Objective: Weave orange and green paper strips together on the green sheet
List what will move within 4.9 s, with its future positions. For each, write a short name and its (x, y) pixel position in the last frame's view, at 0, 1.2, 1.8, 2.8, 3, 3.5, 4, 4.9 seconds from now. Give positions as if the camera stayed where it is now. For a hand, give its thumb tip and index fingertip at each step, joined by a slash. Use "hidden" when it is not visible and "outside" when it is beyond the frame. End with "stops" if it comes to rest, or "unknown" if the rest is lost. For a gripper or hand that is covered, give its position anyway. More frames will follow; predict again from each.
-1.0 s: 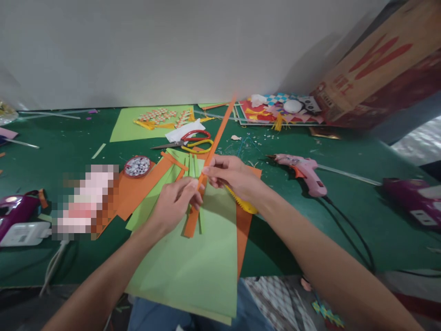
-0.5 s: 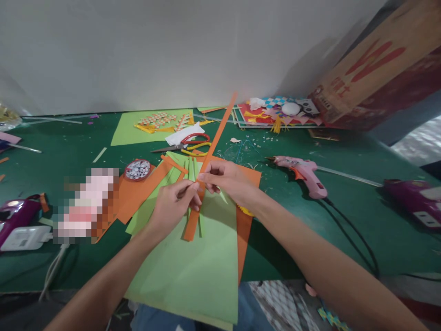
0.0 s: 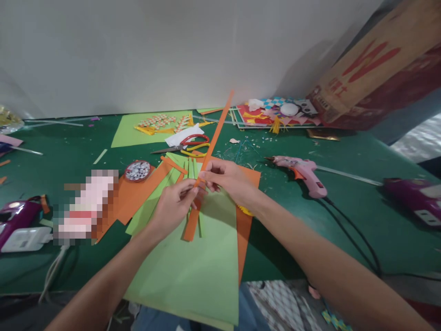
long narrow orange paper strip: (214, 141) (219, 145) (206, 166) (199, 180) (198, 179) (203, 179) (200, 184) (204, 182)
left hand: (200, 187)/(206, 192) (204, 186)/(204, 197) (203, 187)/(204, 196) (199, 185)/(202, 197) (198, 185)/(201, 197) (200, 189)/(203, 200) stops
right hand: (197, 172)/(209, 181) (208, 163)/(220, 168) (201, 169)/(215, 174) (192, 181)/(204, 186) (192, 180)/(205, 185) (207, 162)/(225, 168) (195, 181)/(205, 184) (205, 167)/(221, 172)

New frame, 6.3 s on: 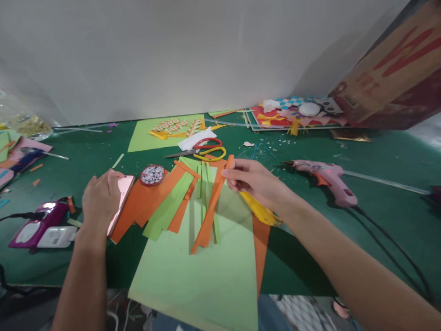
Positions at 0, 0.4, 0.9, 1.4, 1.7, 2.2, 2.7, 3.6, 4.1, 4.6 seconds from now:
long narrow orange paper strip: (214, 201) (214, 201) (214, 202) (212, 202) (199, 224) (198, 222) (187, 227) (182, 226) (180, 229) (177, 229)
left hand: (114, 177)/(126, 179) (98, 178)/(118, 183) (104, 179)/(119, 182) (103, 176)/(121, 178) (184, 177)/(189, 189) (204, 184)/(198, 201) (205, 191)/(201, 202) (200, 200)/(196, 207) (200, 201)/(196, 208) (200, 204)/(196, 212)
right hand: (219, 173)/(236, 178) (220, 172)/(236, 179) (219, 173)/(234, 180) (218, 173)/(234, 180) (199, 191)/(220, 193) (194, 181)/(212, 184) (198, 182)/(210, 186) (210, 174)/(217, 176) (203, 197)/(209, 198) (212, 198)/(210, 199)

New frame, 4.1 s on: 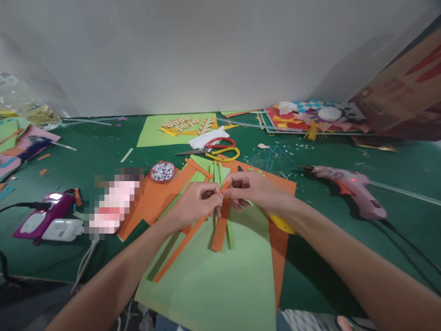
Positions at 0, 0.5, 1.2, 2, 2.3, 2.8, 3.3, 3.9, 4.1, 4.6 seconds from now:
long narrow orange paper strip: (195, 229) (192, 229) (197, 224) (209, 237) (210, 237) (213, 240) (209, 234) (210, 228) (209, 226) (210, 214)
left hand: (217, 201)/(214, 208) (218, 204)/(213, 211) (220, 195)/(218, 204) (226, 194)/(221, 206) (226, 193)/(218, 204) (228, 195)/(223, 208) (226, 197)/(225, 206) (226, 195)/(224, 205) (229, 195)/(222, 206) (227, 192)/(222, 206)
right hand: (221, 196)/(228, 198) (231, 198)/(229, 198) (227, 183)/(231, 186) (220, 186)/(230, 192) (220, 186)/(230, 191) (220, 186)/(237, 192) (220, 185)/(236, 191) (217, 190)/(233, 194) (218, 188)/(235, 193) (220, 180)/(236, 188)

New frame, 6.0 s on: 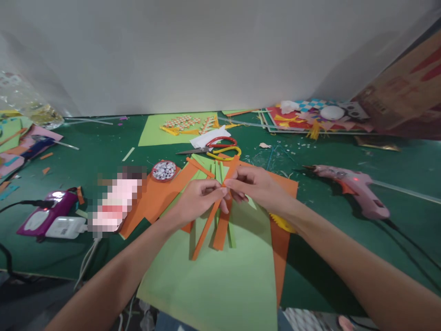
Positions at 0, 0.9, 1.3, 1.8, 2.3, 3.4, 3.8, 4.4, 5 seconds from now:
long narrow orange paper strip: (216, 207) (223, 187) (223, 187) (226, 185) (226, 184) (227, 182) (232, 177) (240, 165) (244, 161)
left hand: (227, 190)/(226, 204) (228, 191)/(227, 201) (227, 189)/(225, 201) (229, 191)/(229, 202) (229, 190)/(230, 202) (228, 189)/(229, 202) (230, 190)/(231, 203) (226, 187)/(230, 202) (223, 182)/(226, 204)
right hand: (220, 183)/(236, 191) (227, 172)/(242, 184) (219, 183)/(238, 192) (221, 182)/(234, 191) (221, 182)/(236, 190) (220, 183)/(233, 193) (219, 184)/(235, 193) (220, 180)/(237, 189) (217, 187)/(238, 197)

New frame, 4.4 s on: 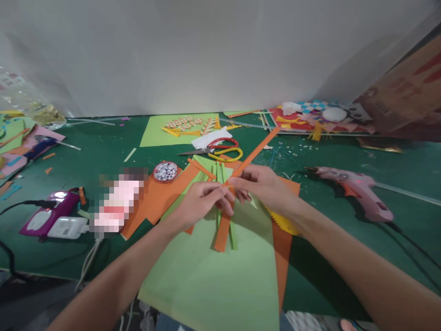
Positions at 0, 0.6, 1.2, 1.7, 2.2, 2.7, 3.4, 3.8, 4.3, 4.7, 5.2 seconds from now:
long narrow orange paper strip: (243, 166) (246, 163) (243, 170) (247, 171) (242, 177) (227, 198) (214, 217) (212, 217) (205, 224) (215, 223) (216, 210)
left hand: (228, 189)/(232, 204) (225, 184)/(228, 205) (230, 196)/(221, 206) (229, 200)/(222, 208) (233, 198)/(221, 213) (230, 197)/(224, 208) (226, 199)/(222, 208) (230, 193)/(223, 206) (230, 197)/(222, 211) (229, 190)/(227, 202) (229, 191)/(228, 201)
right hand: (222, 182)/(239, 191) (219, 189)/(240, 199) (225, 193)/(233, 200) (231, 194)/(234, 199) (246, 180)/(248, 180) (234, 196)/(234, 198) (232, 195)/(231, 199) (232, 193)/(233, 196) (239, 186)/(243, 185) (224, 188)/(237, 192) (226, 180)/(239, 188)

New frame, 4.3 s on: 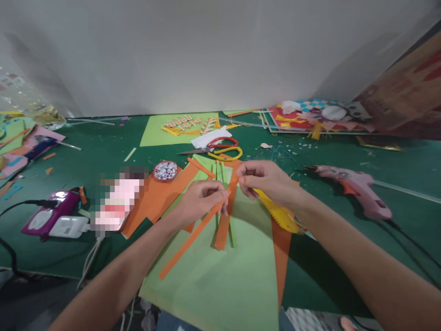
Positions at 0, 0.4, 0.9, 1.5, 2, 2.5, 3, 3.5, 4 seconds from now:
long narrow orange paper strip: (205, 222) (215, 221) (216, 208) (221, 197) (225, 185) (235, 172) (243, 166) (250, 158) (253, 154)
wider orange paper strip: (227, 207) (227, 207) (227, 207) (214, 205) stops
left hand: (229, 195)/(222, 208) (229, 188)/(227, 200) stops
right hand: (239, 184)/(242, 183) (224, 186)/(237, 190) (226, 178)/(239, 186) (223, 183)/(242, 190) (223, 180)/(238, 190) (228, 176)/(243, 185) (231, 170)/(245, 182) (228, 173)/(245, 186) (224, 179)/(242, 189)

